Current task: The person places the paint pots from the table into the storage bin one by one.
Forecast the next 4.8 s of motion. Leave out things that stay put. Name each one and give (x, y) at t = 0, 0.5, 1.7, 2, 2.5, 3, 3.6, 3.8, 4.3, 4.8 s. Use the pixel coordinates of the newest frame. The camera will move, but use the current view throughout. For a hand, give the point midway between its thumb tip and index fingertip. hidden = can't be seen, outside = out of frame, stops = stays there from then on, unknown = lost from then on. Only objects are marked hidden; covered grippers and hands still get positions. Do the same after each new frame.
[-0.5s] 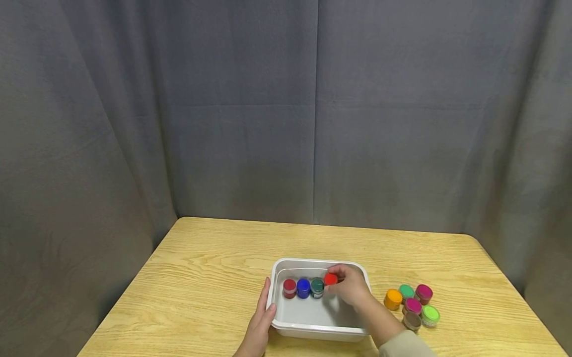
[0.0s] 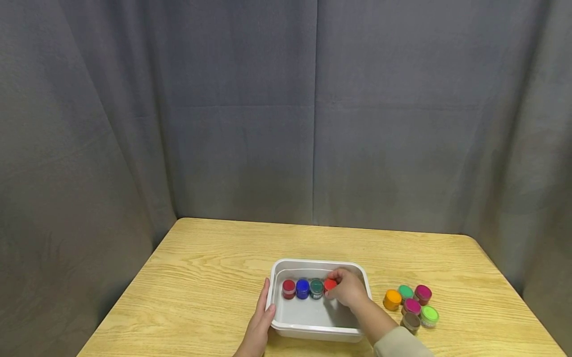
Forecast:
right hand: (327, 283) (326, 282) (350, 266) (369, 268) (401, 276) (417, 287) (419, 298) (417, 301) (418, 303) (421, 292)

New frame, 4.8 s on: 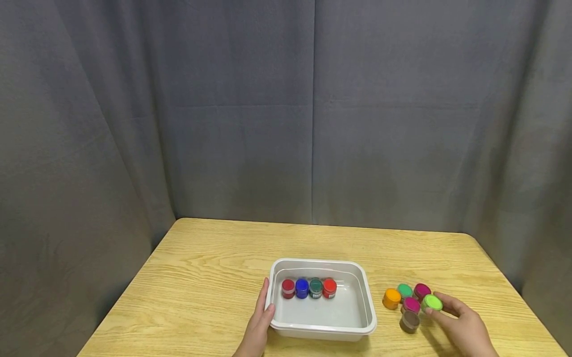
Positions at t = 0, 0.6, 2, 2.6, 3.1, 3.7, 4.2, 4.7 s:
lime green paint pot: (432, 305) (411, 289) (302, 289) (291, 300) (288, 299) stops
right hand: (421, 291) (403, 276) (300, 282) (289, 294) (285, 293) (285, 295) (289, 289) (306, 282)

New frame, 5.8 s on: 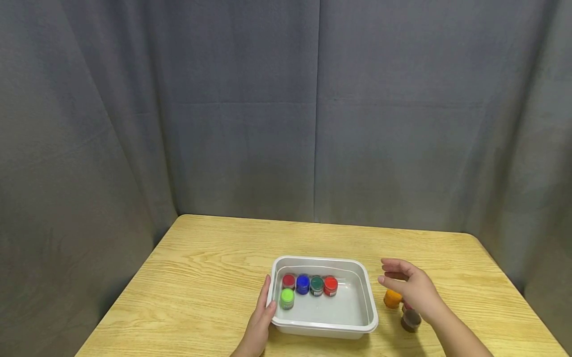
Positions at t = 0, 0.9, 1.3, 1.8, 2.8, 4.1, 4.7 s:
magenta paint pot: (423, 292) (423, 292) (423, 292) (424, 291) (426, 291) (383, 269) (346, 272)
right hand: (374, 265) (416, 270) (417, 275) (416, 279) (418, 279) (377, 260) (341, 266)

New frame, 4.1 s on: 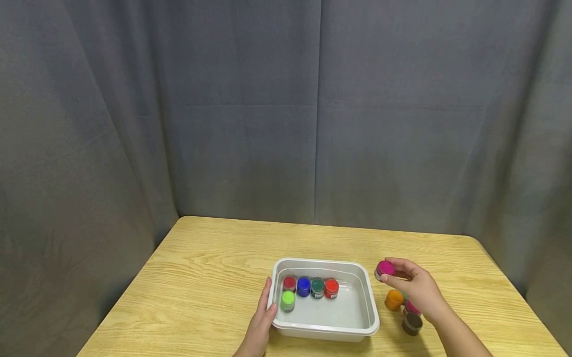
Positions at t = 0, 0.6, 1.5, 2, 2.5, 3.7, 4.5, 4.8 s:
magenta paint pot: (384, 271) (347, 274) (308, 290) (304, 294) (303, 296) stops
right hand: (378, 262) (342, 268) (306, 284) (303, 289) (300, 291) (307, 285) (340, 275) (352, 276)

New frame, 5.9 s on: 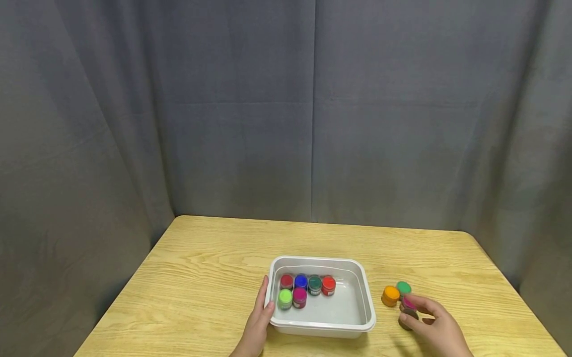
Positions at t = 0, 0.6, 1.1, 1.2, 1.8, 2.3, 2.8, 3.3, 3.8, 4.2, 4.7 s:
brown paint pot: (408, 318) (408, 318) (409, 318) (409, 318) (409, 315) (405, 304) (385, 287) (348, 278) (328, 281) (319, 287) (317, 293)
right hand: (396, 297) (399, 304) (399, 306) (399, 306) (399, 302) (395, 291) (377, 276) (344, 268) (323, 273) (316, 280) (314, 285)

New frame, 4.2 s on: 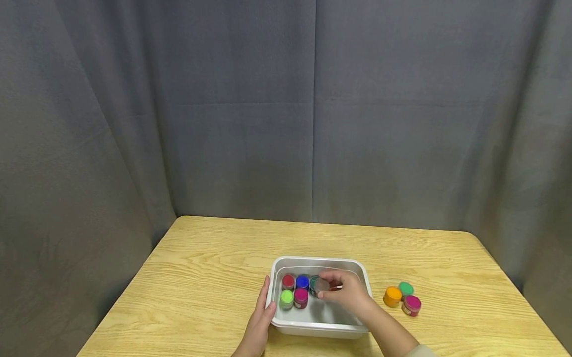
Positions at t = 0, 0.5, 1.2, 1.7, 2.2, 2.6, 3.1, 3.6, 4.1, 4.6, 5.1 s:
brown paint pot: (321, 288) (318, 293) (316, 296) stops
right hand: (318, 280) (315, 286) (314, 290) (314, 288) (319, 278) (330, 273) (358, 269) (383, 272) (400, 284) (402, 290) (402, 291)

